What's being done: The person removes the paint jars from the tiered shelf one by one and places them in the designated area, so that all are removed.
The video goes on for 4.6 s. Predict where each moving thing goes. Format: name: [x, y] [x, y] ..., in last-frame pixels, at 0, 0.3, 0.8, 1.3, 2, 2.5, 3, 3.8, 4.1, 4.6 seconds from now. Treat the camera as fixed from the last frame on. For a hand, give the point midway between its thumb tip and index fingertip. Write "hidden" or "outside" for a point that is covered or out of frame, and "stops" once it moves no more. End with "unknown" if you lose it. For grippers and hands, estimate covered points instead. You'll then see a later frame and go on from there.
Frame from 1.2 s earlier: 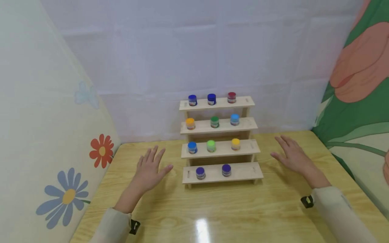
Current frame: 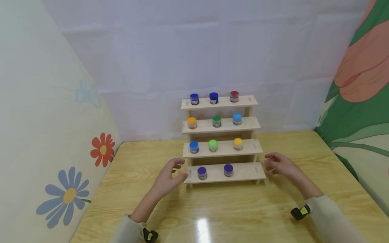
purple paint jar: [202, 173] [202, 173] [202, 173] [202, 173] [202, 172] [200, 172] [190, 173] [173, 167] [171, 164] [170, 159]
left hand: [174, 166] [180, 168] [186, 169] [191, 169] [192, 171] [191, 171] [181, 171] [165, 165] [162, 162] [162, 157]
right hand: [251, 158] [249, 160] [246, 162] stops

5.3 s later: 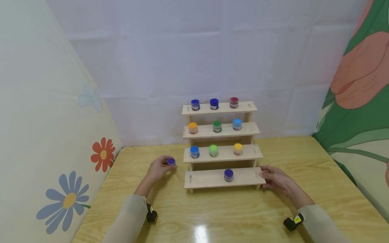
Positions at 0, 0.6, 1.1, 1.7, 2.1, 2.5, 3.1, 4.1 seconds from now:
left hand: [162, 161] [162, 161] [161, 158] [162, 159] [173, 162] [186, 166] [207, 172] [217, 173]

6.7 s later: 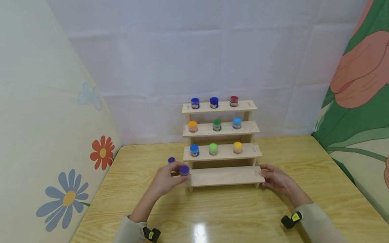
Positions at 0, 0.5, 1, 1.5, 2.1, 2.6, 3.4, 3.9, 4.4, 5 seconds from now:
purple paint jar: [184, 171] [172, 167] [164, 163] [163, 161] stops
left hand: [176, 171] [162, 166] [156, 161] [154, 159] [154, 161] [153, 162] [152, 156] [157, 152] [166, 151] [176, 149]

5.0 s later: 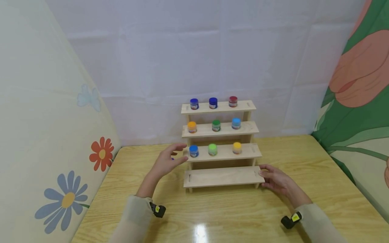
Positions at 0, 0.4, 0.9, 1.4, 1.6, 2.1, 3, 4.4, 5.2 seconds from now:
blue paint jar: [194, 151] [194, 151] [194, 151] [194, 151] [193, 151] [186, 151] [166, 158] [151, 162] [150, 164]
left hand: [176, 150] [180, 148] [182, 149] [183, 149] [184, 150] [177, 149] [158, 156] [142, 160] [142, 162]

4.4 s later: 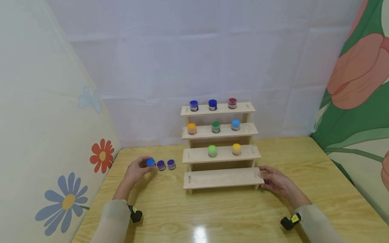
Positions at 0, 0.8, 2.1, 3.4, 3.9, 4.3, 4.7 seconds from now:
left hand: [143, 161] [142, 163] [153, 150] [188, 148] [196, 147] [199, 147] [201, 148]

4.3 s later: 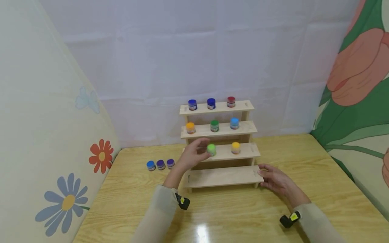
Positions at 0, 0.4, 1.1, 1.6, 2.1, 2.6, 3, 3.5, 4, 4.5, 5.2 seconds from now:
light green paint jar: [211, 150] [211, 150] [211, 149] [207, 149] [193, 156] [179, 161] [171, 164] [168, 168] [169, 172] stops
left hand: [198, 146] [200, 147] [201, 149] [198, 150] [185, 156] [170, 159] [163, 162] [158, 166] [160, 170] stops

